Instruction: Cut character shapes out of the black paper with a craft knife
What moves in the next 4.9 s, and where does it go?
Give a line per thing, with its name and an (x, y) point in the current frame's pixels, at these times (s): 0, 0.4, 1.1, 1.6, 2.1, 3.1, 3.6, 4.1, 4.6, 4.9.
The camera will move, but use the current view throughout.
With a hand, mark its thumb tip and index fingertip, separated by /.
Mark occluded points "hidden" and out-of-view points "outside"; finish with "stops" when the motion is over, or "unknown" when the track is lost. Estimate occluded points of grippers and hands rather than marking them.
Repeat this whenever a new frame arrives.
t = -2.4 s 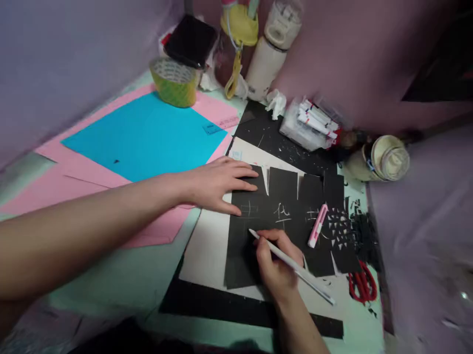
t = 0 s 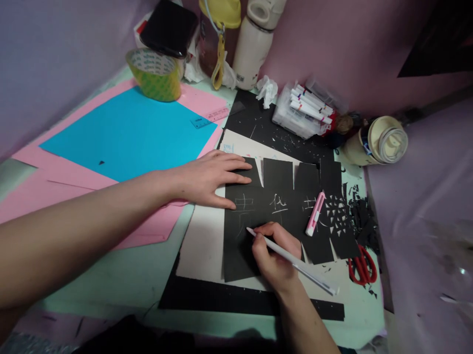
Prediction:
white pen: (291, 260) (302, 257) (333, 277) (343, 253) (346, 241) (357, 240) stops
pink craft knife: (316, 213) (316, 213) (316, 213) (316, 213) (316, 213) outside (377, 215) (292, 204) (288, 209) (292, 207)
left hand: (235, 206)/(252, 184) (235, 206)/(251, 183) (235, 206)/(251, 183) (238, 199)/(253, 174) (238, 177)/(249, 169) (238, 181)/(245, 174) (249, 176)/(253, 171) (246, 183)/(255, 175) (246, 188)/(255, 175) (247, 187)/(253, 171)
right hand: (260, 233)/(255, 241) (266, 237)/(266, 247) (301, 233)/(297, 231) (343, 229)/(346, 217) (365, 231)/(356, 208) outside (329, 189)/(333, 204) (264, 190)/(269, 193) (266, 197)/(267, 200) (270, 196)/(271, 196)

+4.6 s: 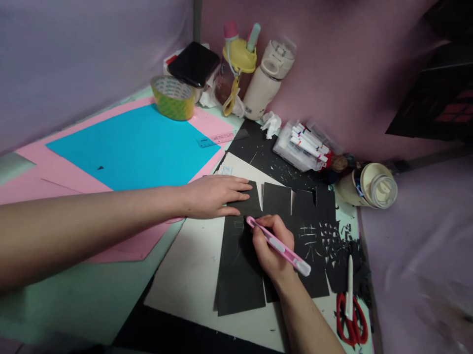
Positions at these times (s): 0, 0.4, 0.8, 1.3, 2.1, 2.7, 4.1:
pink craft knife: (278, 245) (282, 244) (282, 243) (275, 245) (266, 256) (269, 258) (269, 269)
right hand: (257, 227)/(258, 230) (262, 226)/(262, 226) (261, 223)/(256, 222) (257, 223)/(251, 223) (250, 228)/(247, 229) (252, 230)/(249, 232) (253, 237)/(248, 243)

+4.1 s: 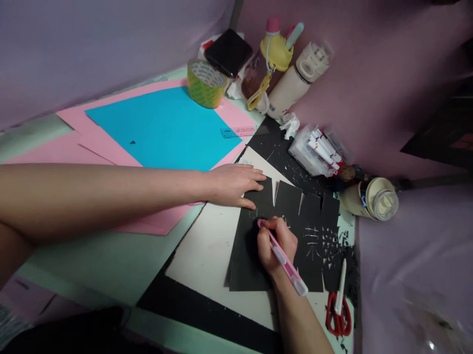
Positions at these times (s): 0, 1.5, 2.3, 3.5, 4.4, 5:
pink craft knife: (282, 257) (290, 242) (281, 242) (278, 247) (280, 251) (281, 256)
right hand: (265, 228)/(261, 232) (269, 216)/(266, 217) (263, 218)/(261, 217) (262, 220)/(259, 221) (264, 223)/(261, 227) (264, 227)/(262, 232)

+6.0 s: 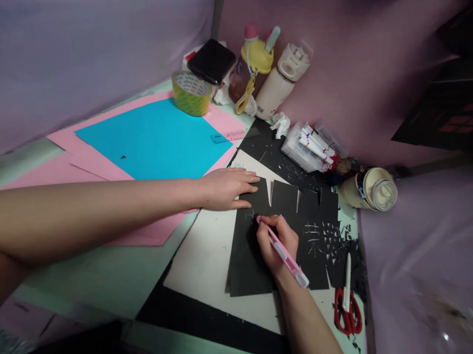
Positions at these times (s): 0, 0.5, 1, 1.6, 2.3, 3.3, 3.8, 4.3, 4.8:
pink craft knife: (282, 251) (278, 247) (278, 254) (282, 262) (304, 230) (288, 214) (287, 214) (288, 210) (289, 209)
right hand: (261, 224)/(259, 225) (258, 222)/(256, 222) (259, 226)/(257, 230) (259, 233)/(261, 241) (276, 213)/(279, 215) (265, 224)/(267, 222) (266, 225)/(265, 222) (265, 218)/(266, 215) (265, 214)/(267, 212)

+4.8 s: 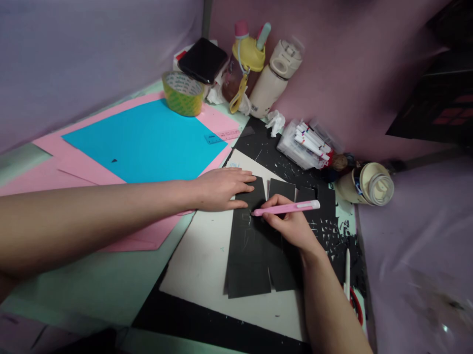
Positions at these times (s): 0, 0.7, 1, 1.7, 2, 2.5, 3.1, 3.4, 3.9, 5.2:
pink craft knife: (286, 207) (286, 207) (286, 207) (300, 217) (287, 228) (285, 234) (282, 235) (282, 236) (281, 236) (276, 240)
right hand: (263, 213)/(264, 212) (262, 211)/(264, 210) (262, 211)/(264, 211) (269, 205)/(274, 214) (260, 214)/(265, 219) (261, 218)/(265, 226) (258, 216)/(262, 224) (259, 217)/(263, 224) (258, 217)/(261, 224) (256, 217)/(259, 228)

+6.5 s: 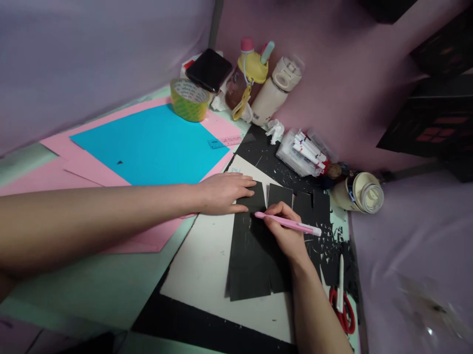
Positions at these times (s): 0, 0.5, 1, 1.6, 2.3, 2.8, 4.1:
pink craft knife: (287, 223) (286, 223) (286, 222) (285, 222) (286, 222) (284, 234) (274, 247)
right hand: (265, 216)/(269, 219) (263, 218)/(266, 221) (264, 216)/(268, 221) (263, 217)/(267, 220) (263, 216)/(268, 221) (262, 220)/(262, 224) (261, 225)/(260, 236)

